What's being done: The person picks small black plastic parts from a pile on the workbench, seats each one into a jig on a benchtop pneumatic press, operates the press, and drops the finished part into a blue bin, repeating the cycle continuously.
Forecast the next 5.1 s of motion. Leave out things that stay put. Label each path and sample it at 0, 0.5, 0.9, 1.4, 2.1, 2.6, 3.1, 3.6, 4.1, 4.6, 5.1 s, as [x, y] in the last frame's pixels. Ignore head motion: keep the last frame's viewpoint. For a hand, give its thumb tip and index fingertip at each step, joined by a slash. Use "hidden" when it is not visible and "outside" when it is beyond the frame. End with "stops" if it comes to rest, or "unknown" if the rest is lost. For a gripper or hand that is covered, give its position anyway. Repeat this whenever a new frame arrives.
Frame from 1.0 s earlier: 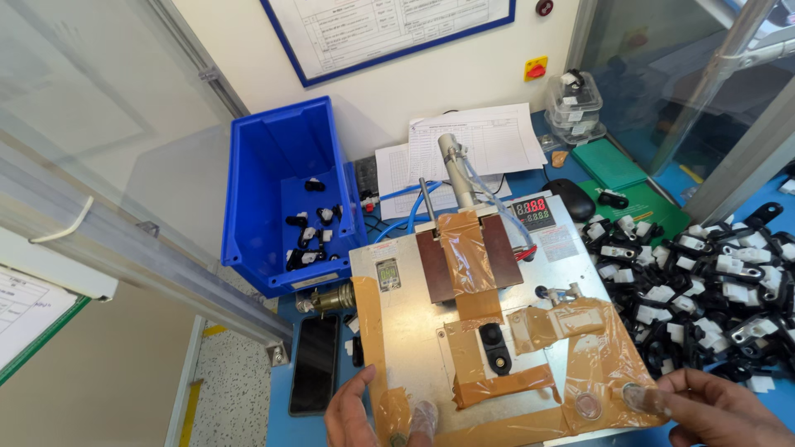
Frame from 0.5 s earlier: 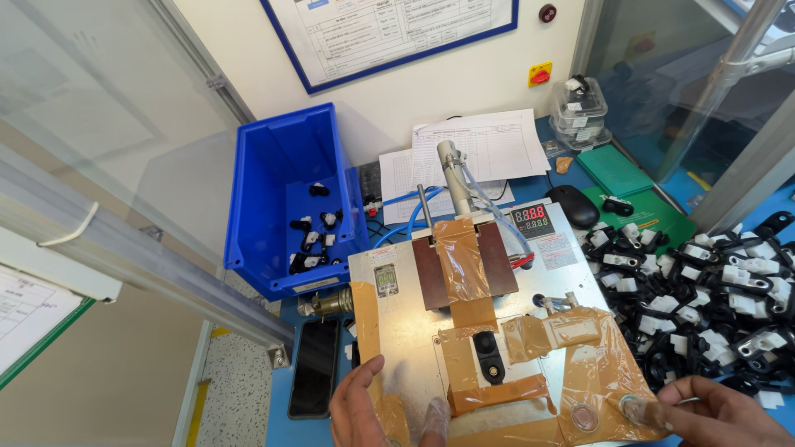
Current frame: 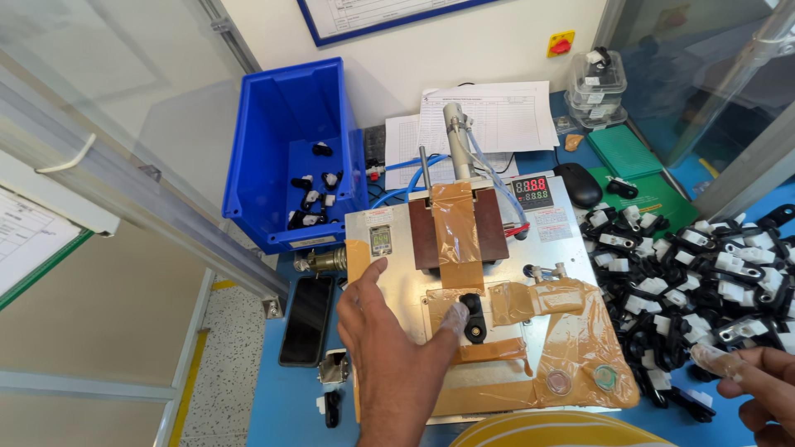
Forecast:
black plastic part with white clip: [473, 319] [473, 319] [473, 319] [473, 319] [473, 319] [481, 317] [413, 347] [349, 375] hidden hidden hidden
black plastic part with white clip: hidden hidden [670, 333] [682, 393] [663, 356] [615, 370] [567, 349] [467, 321] stops
left hand: [459, 318]/[378, 257] [472, 314]/[367, 236] [470, 314]/[373, 230] [459, 312]/[387, 236] [455, 345]/[440, 307] [482, 323]/[466, 288] [470, 273]/[452, 241] [347, 364]/[309, 340] [301, 212]/[267, 199] [374, 390]/[353, 358] [409, 365]/[388, 331]
right hand: [711, 356]/[725, 374] [680, 357]/[702, 351] [652, 336]/[674, 315] [677, 374]/[662, 364] [640, 372]/[662, 354] [635, 367]/[638, 342] [589, 345]/[599, 321] [495, 311]/[508, 302] [657, 380]/[686, 366] [660, 388]/[685, 389] [641, 389]/[668, 390]

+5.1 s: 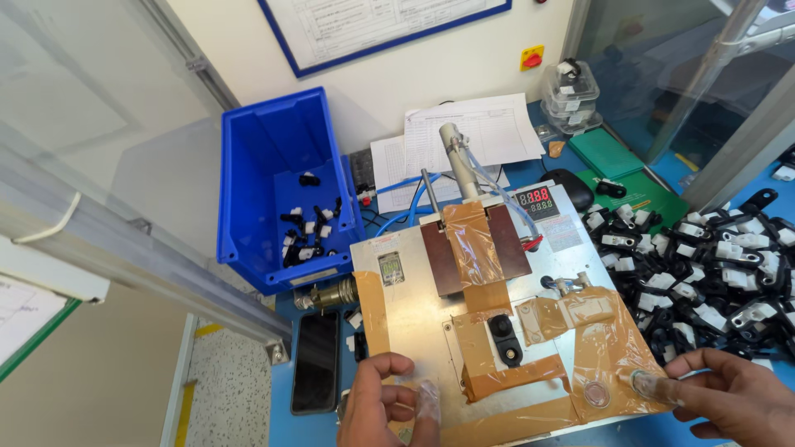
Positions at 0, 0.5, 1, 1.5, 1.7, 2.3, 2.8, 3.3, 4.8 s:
black plastic part with white clip: hidden hidden hidden hidden hidden hidden [669, 360] [666, 365] [559, 342]
left hand: [430, 394]/[402, 361] [440, 386]/[411, 355] [466, 359]/[425, 348] [495, 328]/[444, 319] [494, 326]/[443, 317] [486, 331]/[440, 308] [484, 330]/[441, 310] [490, 384]/[462, 368] [451, 288]/[423, 270]
right hand: [654, 383]/[677, 379] [646, 380]/[666, 379] [660, 368]/[682, 375] [679, 351]/[703, 363] [683, 352]/[703, 357] [614, 321]/[604, 296] [667, 350]/[654, 332] [642, 375]/[655, 362] [571, 346]/[586, 321]

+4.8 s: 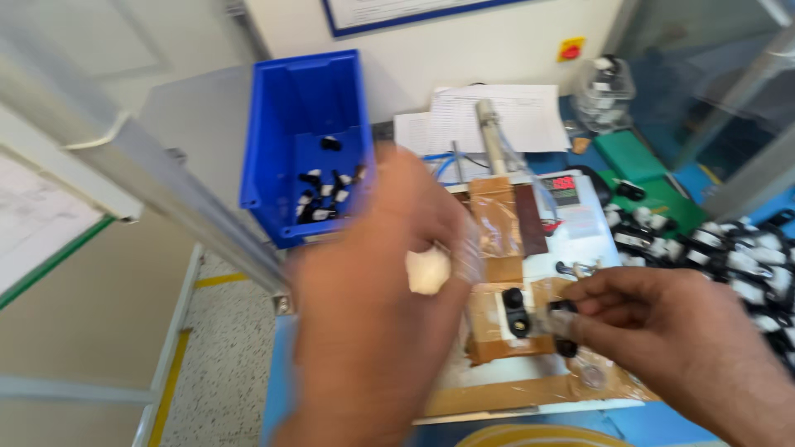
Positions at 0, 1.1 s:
black plastic part with white clip: [563, 328] [631, 420]
left hand: [483, 249]/[459, 228] [541, 294]/[528, 264]
right hand: [575, 332]/[592, 311] [643, 438]/[648, 396]

